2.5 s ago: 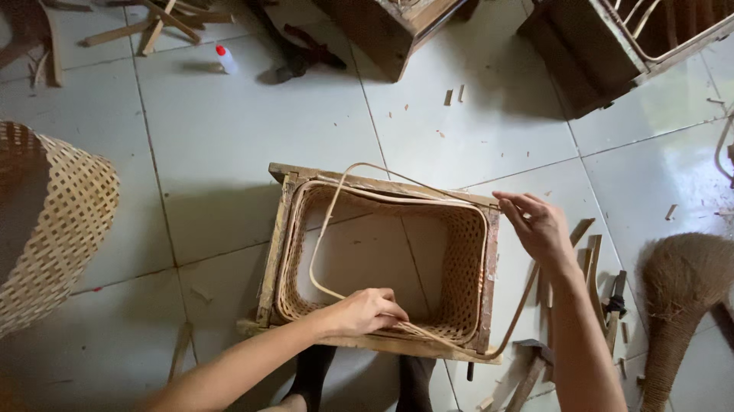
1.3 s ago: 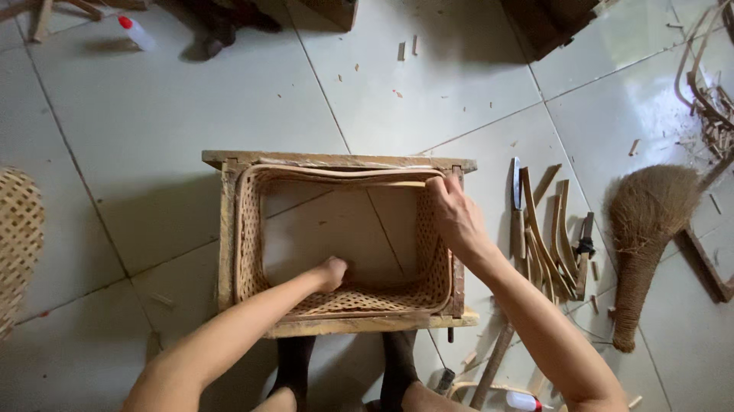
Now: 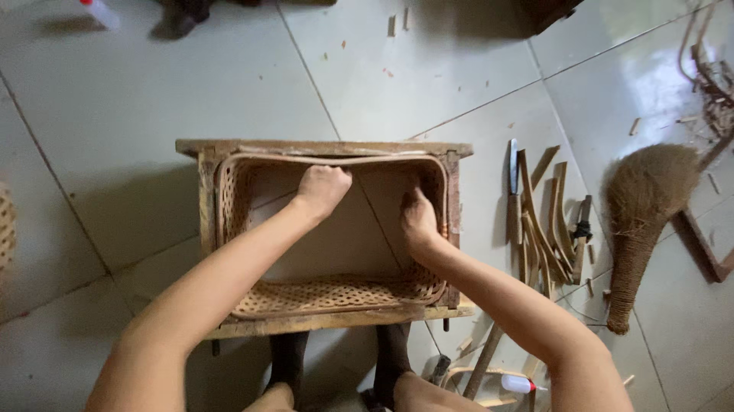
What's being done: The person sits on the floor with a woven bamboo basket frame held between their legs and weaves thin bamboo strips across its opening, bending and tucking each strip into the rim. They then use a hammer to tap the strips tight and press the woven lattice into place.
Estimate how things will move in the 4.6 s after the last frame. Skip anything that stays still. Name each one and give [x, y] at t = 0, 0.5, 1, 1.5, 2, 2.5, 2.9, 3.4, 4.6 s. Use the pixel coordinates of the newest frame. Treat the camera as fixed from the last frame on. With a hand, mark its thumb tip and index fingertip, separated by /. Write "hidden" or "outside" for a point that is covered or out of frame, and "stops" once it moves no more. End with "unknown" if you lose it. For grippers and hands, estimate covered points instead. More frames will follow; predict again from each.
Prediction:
bent bamboo rim strip: [373, 169] [317, 289] [325, 287] [368, 290] [371, 292] [339, 303] stops
left hand: [338, 178]/[338, 179] [282, 289]/[285, 281] [286, 290]/[285, 278] [346, 293]/[346, 288] [351, 292]/[346, 292] [346, 213]/[349, 222] [317, 189]/[321, 185] [334, 237]/[330, 228] [330, 330]/[333, 318]
right hand: [412, 239]/[407, 215] [352, 284]/[351, 285] [353, 267]/[340, 263] [396, 287]/[401, 289] [403, 285]/[407, 283] [384, 242]/[372, 230] [349, 193]/[350, 186] [341, 286]/[343, 277] [352, 336]/[346, 321]

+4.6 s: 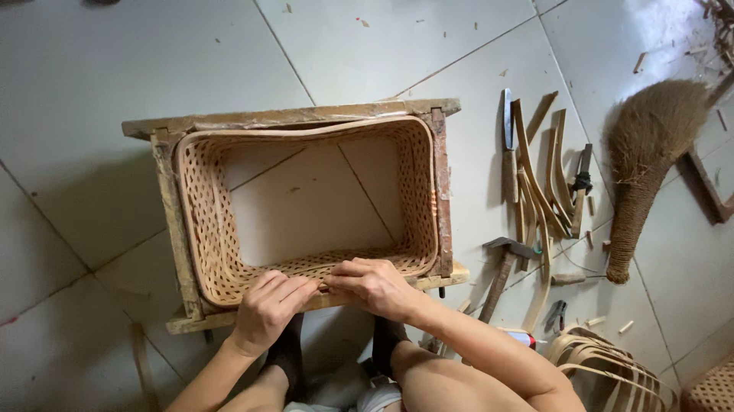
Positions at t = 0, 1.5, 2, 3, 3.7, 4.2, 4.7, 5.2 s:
knife with wooden handle: [508, 148] [507, 139] [505, 217] [382, 302] [353, 302] [294, 298] [292, 314] [447, 280]
left hand: [310, 293]/[311, 280] [308, 322]/[320, 286] [325, 300]/[325, 288] [317, 301]/[320, 289] [228, 336]/[221, 296] [221, 324]/[223, 296] [221, 336]/[222, 305] [194, 330]/[202, 297]
right hand: [336, 297]/[328, 282] [500, 156]/[517, 129] [501, 212]/[497, 202] [383, 317]/[368, 276] [354, 320]/[336, 279] [285, 314]/[270, 289] [290, 334]/[266, 295] [450, 276]/[457, 266]

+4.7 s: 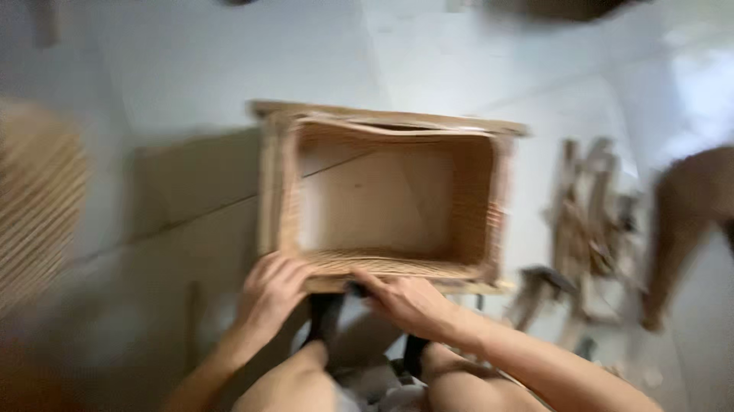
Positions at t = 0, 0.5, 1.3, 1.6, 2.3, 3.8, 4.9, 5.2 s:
knife with wooden handle: [359, 290] [488, 293] [472, 318] stops
bent bamboo rim strip: hidden hidden hidden [586, 380] [486, 105] [407, 110] [397, 109] [399, 115]
left hand: [300, 296]/[309, 267] [260, 294]/[272, 266] [282, 303]/[288, 275] [322, 287]/[324, 265] [305, 277]/[299, 262] [315, 301]/[299, 274] [314, 306]/[299, 279] [312, 306]/[295, 280]
right hand: [367, 301]/[352, 263] [498, 286]/[504, 279] outside [475, 305]/[470, 299] [360, 283]/[334, 271] [509, 166]/[518, 169] [475, 306]/[464, 277] [470, 304]/[460, 279]

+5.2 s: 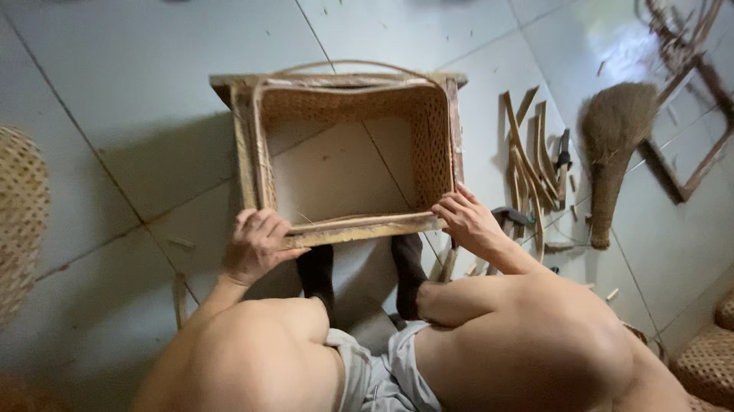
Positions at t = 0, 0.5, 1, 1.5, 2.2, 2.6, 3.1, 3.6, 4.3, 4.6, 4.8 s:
bent bamboo rim strip: [356, 62] [360, 61] [360, 60] [331, 52] [340, 96] [343, 109] [344, 111] [344, 113] [356, 104] [364, 101] [364, 105]
left hand: [304, 250]/[284, 228] [304, 248]/[285, 228] [309, 245]/[288, 224] [311, 241]/[292, 215] [274, 112]/[251, 107] [277, 113]/[251, 108] [275, 118]/[251, 114] [278, 112]/[259, 115] [277, 113]/[254, 109] [347, 98]/[356, 94] [352, 106]/[360, 104]
right hand: [445, 231]/[433, 209] [444, 206]/[446, 209] [444, 215]/[437, 200] [367, 60]/[345, 36] [357, 101]/[354, 98] [357, 115]/[356, 112] [356, 118]/[355, 114] [358, 121]/[353, 115] [372, 120]/[363, 102] [375, 117]/[370, 104] [373, 121]/[371, 109]

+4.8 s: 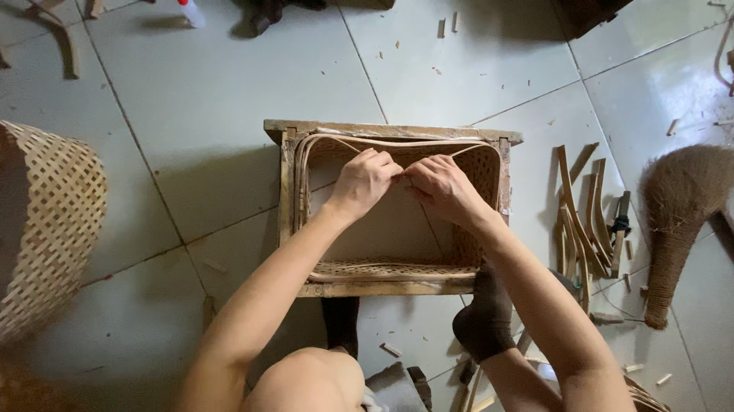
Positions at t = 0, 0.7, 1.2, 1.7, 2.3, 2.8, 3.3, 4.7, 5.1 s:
bent bamboo rim strip: [404, 172] [410, 155] [426, 145] [568, 398] outside outside outside [662, 100] hidden
left hand: [391, 170]/[400, 169] [404, 153]/[404, 156] [410, 149]/[406, 139] outside outside outside [501, 396]/[548, 370] [513, 329]/[491, 322] [500, 325]/[480, 315]
right hand: [411, 189]/[410, 176] [419, 172]/[415, 160] [467, 162]/[440, 136] [606, 394]/[594, 385] outside outside outside [679, 294]/[649, 294] outside

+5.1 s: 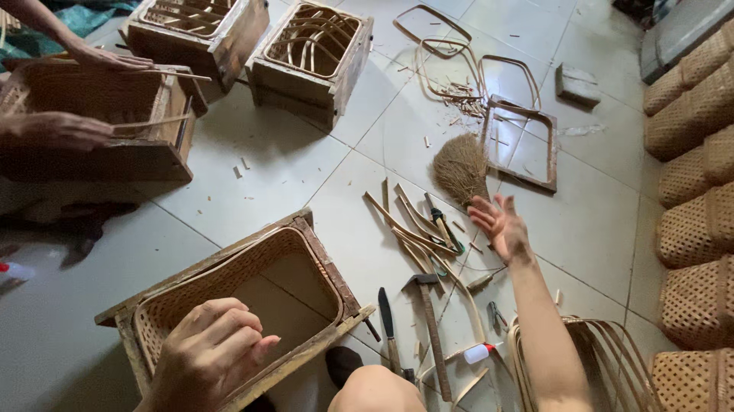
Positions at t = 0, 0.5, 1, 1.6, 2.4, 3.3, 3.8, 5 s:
bent bamboo rim strip: hidden hidden hidden hidden hidden outside [328, 196] [728, 259]
left hand: [273, 339]/[255, 342] [272, 359]/[255, 356] [234, 381]/[216, 383] [227, 380]/[211, 383] [226, 382]/[211, 384] [254, 361]/[251, 343] [294, 336]/[302, 334] unknown
right hand: [508, 200]/[490, 198] [471, 299]/[462, 293] outside outside/[572, 404] [532, 381]/[542, 364] [551, 381]/[549, 368] [349, 360]/[318, 358] [649, 286]/[648, 278]

